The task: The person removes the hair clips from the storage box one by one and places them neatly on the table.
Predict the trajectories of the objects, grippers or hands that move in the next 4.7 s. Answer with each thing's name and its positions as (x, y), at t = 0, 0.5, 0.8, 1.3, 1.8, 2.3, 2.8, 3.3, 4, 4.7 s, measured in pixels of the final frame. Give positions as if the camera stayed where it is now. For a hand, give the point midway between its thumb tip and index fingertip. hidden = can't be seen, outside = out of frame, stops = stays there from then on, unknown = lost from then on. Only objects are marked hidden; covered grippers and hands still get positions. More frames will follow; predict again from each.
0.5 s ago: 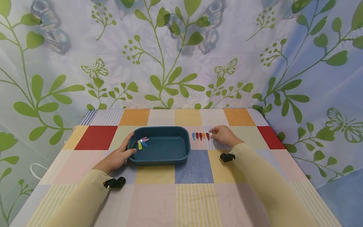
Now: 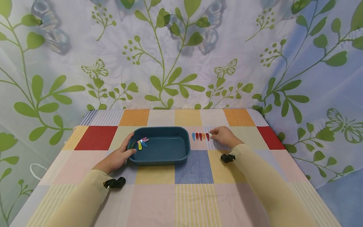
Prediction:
right hand: (213, 136) (213, 135) (214, 136) (214, 136) (214, 136) (214, 135) (195, 121) (157, 129) (144, 143) (143, 145)

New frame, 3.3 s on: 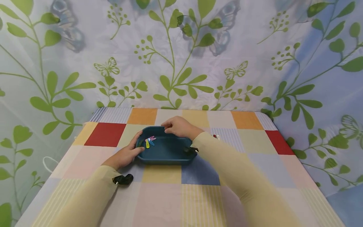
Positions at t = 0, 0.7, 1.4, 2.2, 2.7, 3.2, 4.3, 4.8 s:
blue hair clip: (151, 143) (150, 143) (148, 143) (148, 142) (149, 139) (160, 126) (220, 123) (223, 132)
right hand: (165, 128) (152, 142) (151, 144) (151, 145) (151, 141) (162, 126) (221, 123) (226, 133)

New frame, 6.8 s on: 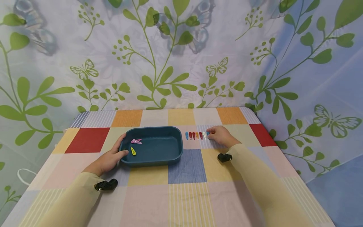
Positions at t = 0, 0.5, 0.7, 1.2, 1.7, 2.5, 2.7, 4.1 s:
right hand: (210, 134) (210, 135) (210, 135) (210, 135) (210, 134) (210, 134) (211, 134) (202, 119)

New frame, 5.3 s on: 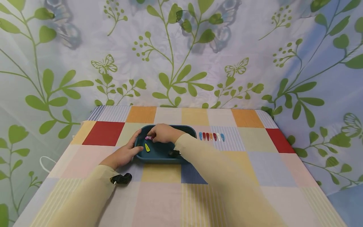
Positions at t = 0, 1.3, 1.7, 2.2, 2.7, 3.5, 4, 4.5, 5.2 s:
yellow hair clip: (147, 148) (145, 146) (145, 146) (148, 142) (159, 136) (178, 124) (207, 119) (225, 126) (228, 132)
right hand: (152, 139) (148, 151) (150, 149) (149, 143) (160, 134) (178, 124) (208, 120) (227, 126) (230, 133)

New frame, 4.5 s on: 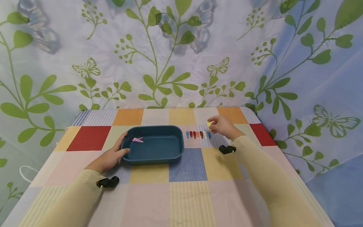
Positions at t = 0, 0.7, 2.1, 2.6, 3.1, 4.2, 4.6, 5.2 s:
yellow hair clip: (209, 124) (213, 129) (212, 133) stops
right hand: (211, 124) (215, 130) (214, 133) (214, 133) (214, 134) (213, 127) (194, 120) (157, 127)

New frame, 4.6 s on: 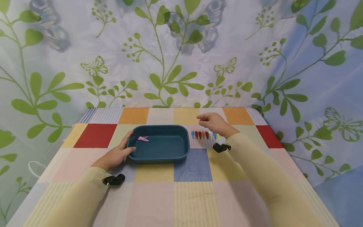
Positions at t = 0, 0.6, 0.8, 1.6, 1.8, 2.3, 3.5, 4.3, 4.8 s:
right hand: (200, 120) (163, 127) (156, 129) (144, 139) (144, 140) (145, 142) (145, 146) (144, 143) (148, 134)

